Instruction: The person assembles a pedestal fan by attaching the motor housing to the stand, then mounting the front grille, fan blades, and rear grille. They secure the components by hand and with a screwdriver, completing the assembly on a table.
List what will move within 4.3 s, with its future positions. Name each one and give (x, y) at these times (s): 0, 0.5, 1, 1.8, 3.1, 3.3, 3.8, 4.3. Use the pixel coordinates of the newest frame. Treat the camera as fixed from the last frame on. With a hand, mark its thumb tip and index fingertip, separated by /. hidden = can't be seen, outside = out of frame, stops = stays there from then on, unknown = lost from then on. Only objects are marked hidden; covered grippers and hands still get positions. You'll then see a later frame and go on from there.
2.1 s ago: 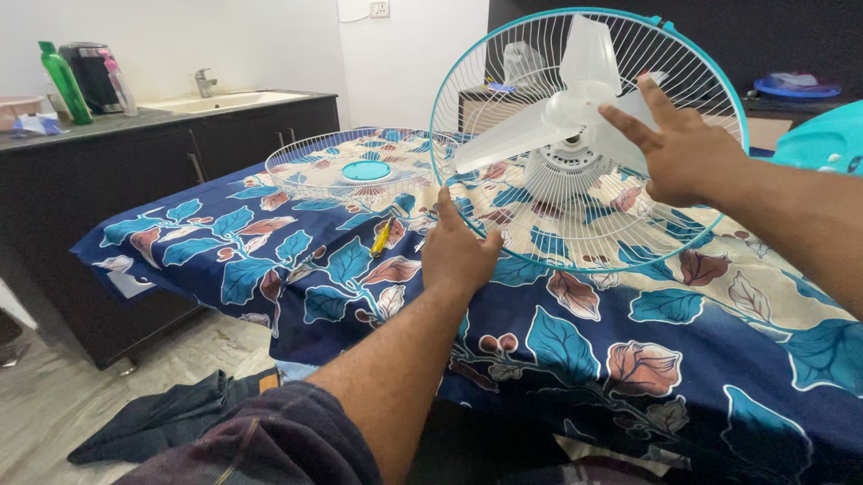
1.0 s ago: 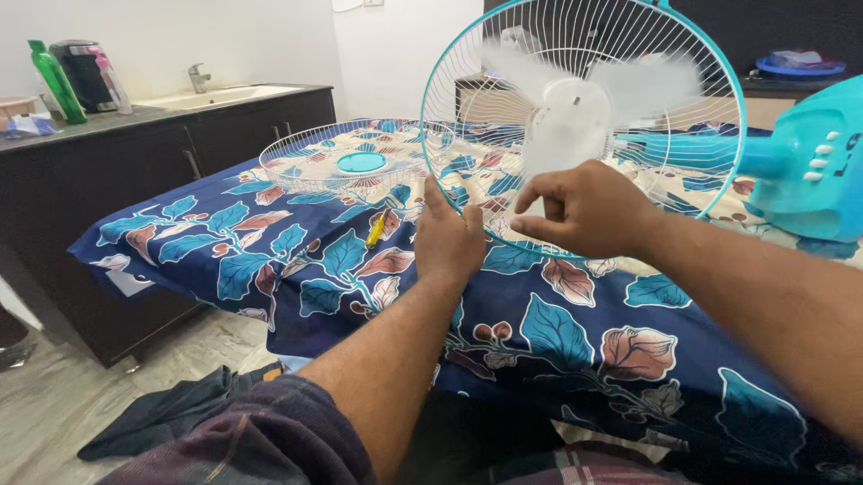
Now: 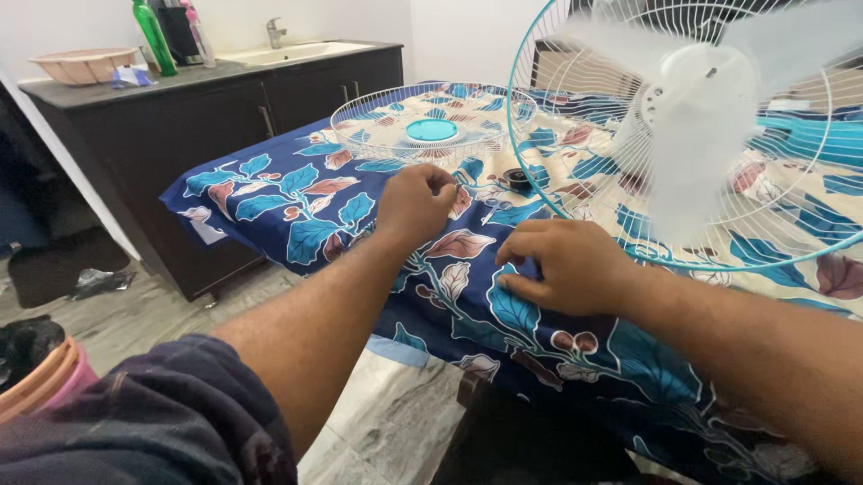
translucent white three-blade propeller: (704, 84) (704, 84) (704, 84) (704, 84) (696, 66) stops
black round blade cap: (518, 181) (521, 170) (457, 126) (736, 106) (711, 55) stops
left hand: (451, 188)/(447, 186) (511, 189)/(515, 167) (458, 123)/(462, 140) (708, 108)/(693, 120) (691, 134)/(664, 48) stops
right hand: (505, 283)/(504, 267) (507, 273)/(515, 265) (505, 263)/(507, 245) (732, 137)/(732, 86) (690, 82)/(724, 45) (688, 78)/(738, 17) (684, 82)/(735, 52) (700, 63)/(747, 29)

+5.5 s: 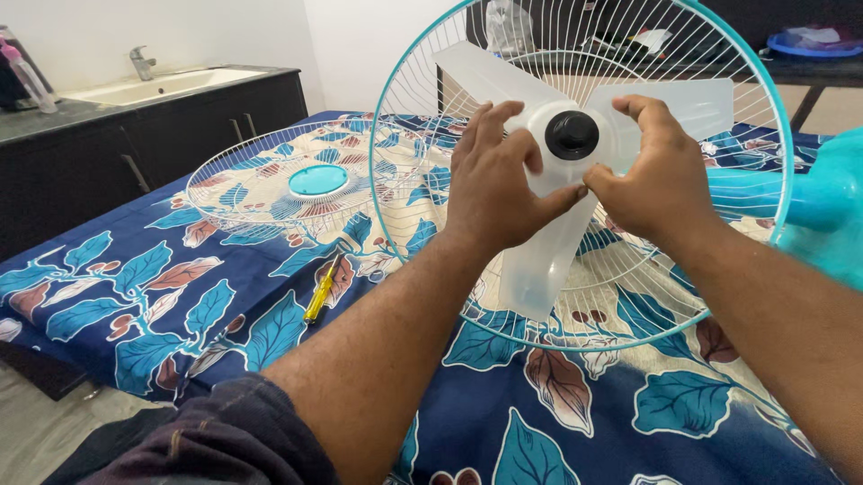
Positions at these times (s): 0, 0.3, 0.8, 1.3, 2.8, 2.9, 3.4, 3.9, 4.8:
left hand: (584, 194)/(537, 130) (579, 187)/(545, 162) (578, 201)/(548, 186) (538, 219)/(525, 230) (544, 221)/(532, 237) (543, 221)/(531, 237) (544, 223)/(531, 241) (566, 238)/(553, 259) (604, 235)/(604, 243)
right hand: (596, 171)/(626, 103) (596, 172)/(621, 106) (592, 169)/(611, 112) (552, 144)/(574, 113) (583, 144)/(561, 118) (572, 119)/(589, 73) (591, 135)/(558, 120) (558, 141)/(569, 114) (552, 129)/(606, 143)

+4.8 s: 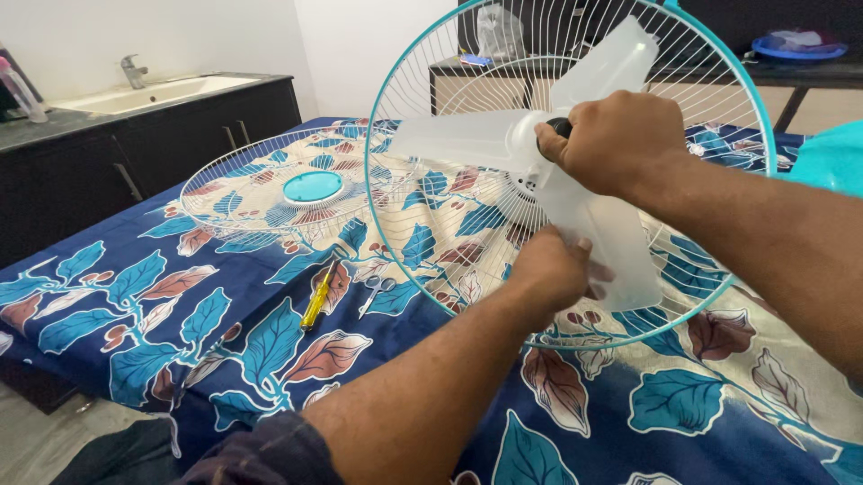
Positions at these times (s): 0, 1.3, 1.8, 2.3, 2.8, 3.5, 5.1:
teal fan body with rear grille: (542, 183) (542, 183) (542, 183) (542, 183) (539, 190) (556, 172) (761, 207)
translucent white three-blade propeller: (553, 145) (560, 142) (560, 142) (560, 142) (560, 142) (560, 142) (766, 144)
white wire front grille with teal center: (311, 187) (311, 187) (304, 187) (288, 201) stops
left hand: (592, 238)/(593, 245) (328, 228)/(296, 216) (257, 218)/(252, 230) (225, 234)/(218, 243) (387, 221)/(377, 226) (397, 188)/(426, 202) (419, 162)/(423, 169)
right hand: (539, 136)/(591, 148) (432, 279)/(470, 275) (409, 324)/(418, 296) (407, 325)/(416, 297) (599, 193)/(619, 179) (858, 316)/outside (684, 175)/(722, 156)

